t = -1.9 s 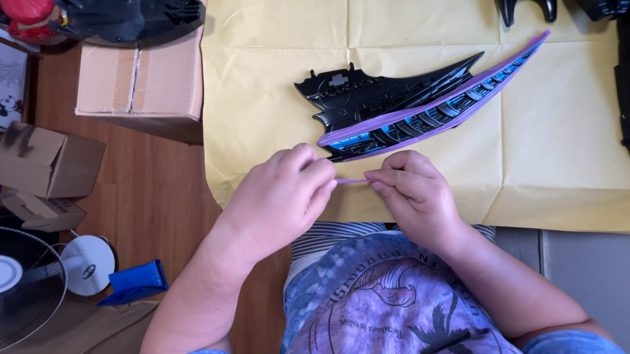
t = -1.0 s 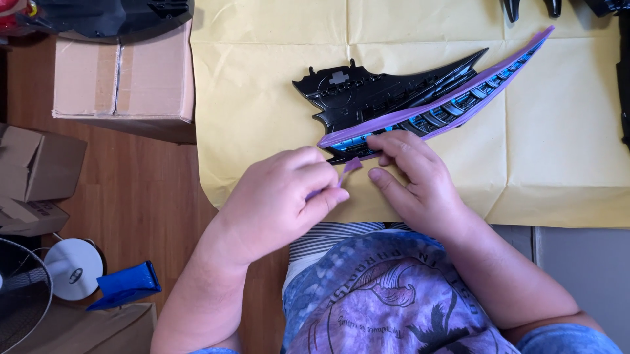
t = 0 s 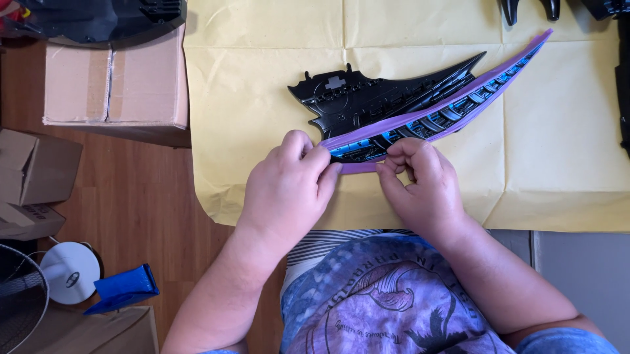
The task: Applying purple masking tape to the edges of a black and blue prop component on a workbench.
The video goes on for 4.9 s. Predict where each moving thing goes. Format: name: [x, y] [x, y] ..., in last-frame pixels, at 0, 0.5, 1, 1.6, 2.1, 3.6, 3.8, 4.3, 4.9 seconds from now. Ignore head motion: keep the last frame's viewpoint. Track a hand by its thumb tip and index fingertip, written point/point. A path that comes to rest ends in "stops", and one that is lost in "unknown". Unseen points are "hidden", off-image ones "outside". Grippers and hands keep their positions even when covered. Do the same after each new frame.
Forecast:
right hand: [383, 165]/[393, 153] [385, 162]/[393, 150] [385, 153]/[394, 156] [384, 151]/[393, 156] [384, 152]/[392, 156] [359, 152]/[378, 138] [372, 147]/[383, 134] [342, 157]/[353, 120] [336, 157]/[341, 129]

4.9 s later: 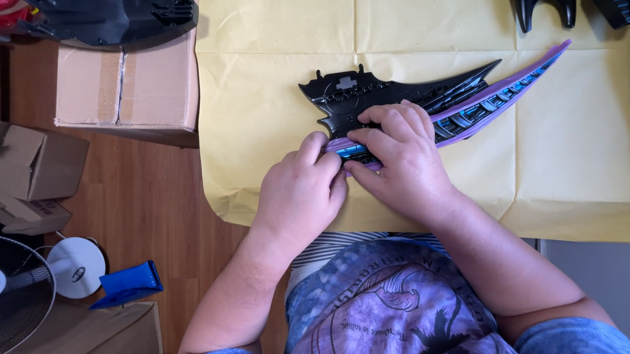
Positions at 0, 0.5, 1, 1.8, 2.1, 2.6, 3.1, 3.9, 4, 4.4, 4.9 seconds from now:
purple masking tape roll: hidden hidden [297, 196] [358, 236] [341, 211] hidden hidden [316, 163] stops
left hand: [340, 174]/[331, 171] [336, 189]/[334, 193] [314, 182]/[307, 193] [372, 225]/[367, 228] [360, 211]/[358, 193] [330, 171]/[325, 169] [333, 162]/[320, 166] [329, 161]/[318, 169] stops
right hand: [346, 163]/[352, 135] [345, 160]/[353, 136] [375, 150]/[368, 126] [377, 223]/[381, 223] [382, 199]/[385, 200] [381, 165]/[384, 167] [382, 165]/[392, 140] [378, 161]/[387, 152] stops

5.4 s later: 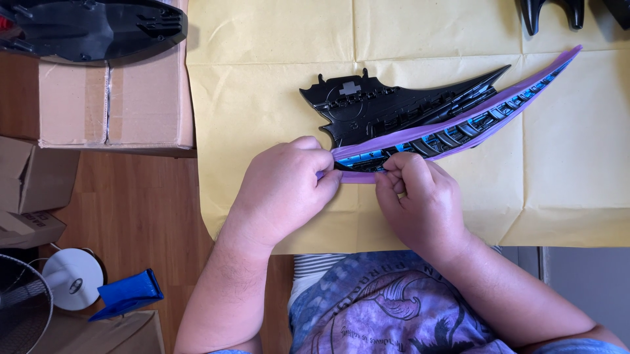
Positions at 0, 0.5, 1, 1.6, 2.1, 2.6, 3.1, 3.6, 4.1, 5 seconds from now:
right hand: [383, 173]/[392, 169] [378, 167]/[387, 151] [359, 166]/[368, 140] [356, 169]/[365, 143] [359, 171]/[365, 142] [366, 170]/[369, 142] [366, 170]/[367, 142] [361, 170]/[366, 143] [358, 167]/[363, 144] [359, 165]/[365, 144]

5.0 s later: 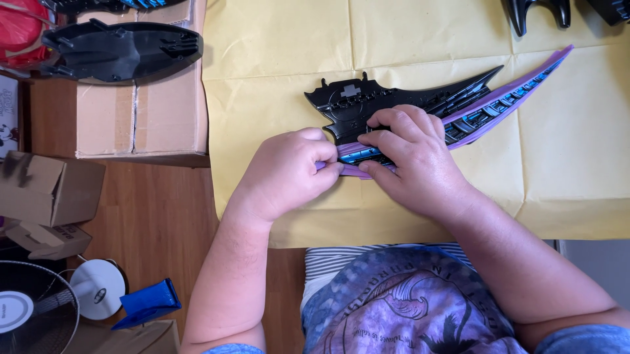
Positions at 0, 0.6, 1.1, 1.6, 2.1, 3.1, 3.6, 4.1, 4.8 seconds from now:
purple masking tape roll: [320, 165] [324, 160] [325, 160] [324, 160] [324, 160] [315, 159] [318, 158] [317, 158] [320, 152]
left hand: [335, 166]/[322, 178] [337, 163]/[321, 173] [337, 162]/[323, 174] [335, 162]/[324, 175] [336, 161]/[323, 174] [323, 163]/[322, 163] [326, 159]/[321, 164] stops

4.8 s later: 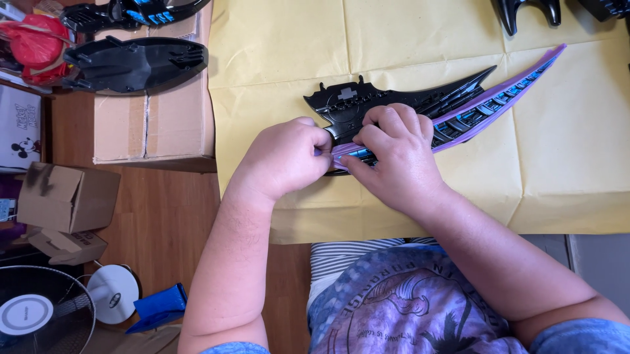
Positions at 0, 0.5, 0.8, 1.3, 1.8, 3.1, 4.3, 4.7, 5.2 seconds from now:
purple masking tape roll: [318, 151] [319, 151] [319, 150] [320, 150] [317, 154] hidden [339, 211] [350, 236] [321, 205]
left hand: [322, 157]/[321, 165] [322, 158]/[321, 166] [322, 157]/[320, 166] [323, 158]/[320, 167] [325, 162]/[319, 165] [275, 165]/[277, 167] [357, 221]/[348, 185] [379, 267]/[348, 237] [338, 210]/[319, 230]
right hand: [347, 158]/[359, 145] [346, 157]/[360, 146] [350, 148]/[360, 147] [342, 153]/[359, 147] [339, 157]/[354, 148] [355, 134]/[358, 140] [370, 210]/[361, 189] [367, 233]/[369, 235] [366, 202]/[370, 205]

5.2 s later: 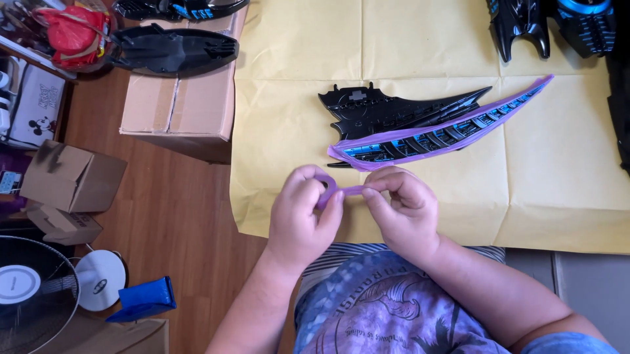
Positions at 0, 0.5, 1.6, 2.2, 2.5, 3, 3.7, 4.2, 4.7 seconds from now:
black and blue wing-shaped prop: [421, 121] [421, 121] [421, 121] [425, 132] [434, 160] [429, 157] stops
purple masking tape roll: [324, 190] [339, 218] [285, 143] stops
short strip of purple tape: [353, 190] [367, 214] hidden [500, 204] [473, 219] [396, 251] [370, 224] [366, 218] [367, 214]
left hand: [340, 189]/[321, 206] [346, 229]/[327, 234] [314, 137]/[290, 123] [357, 110]/[377, 90] [378, 153]/[389, 128] [397, 256]/[391, 259] [353, 217]/[353, 227] [351, 214]/[347, 224] [349, 213]/[345, 216]
right hand: [365, 187]/[369, 190] [380, 245]/[377, 204] [438, 239]/[433, 236] [504, 209]/[502, 202] [476, 225]/[480, 210] [402, 255]/[392, 230] [384, 216]/[383, 204] [379, 211]/[379, 197] [382, 208]/[382, 204]

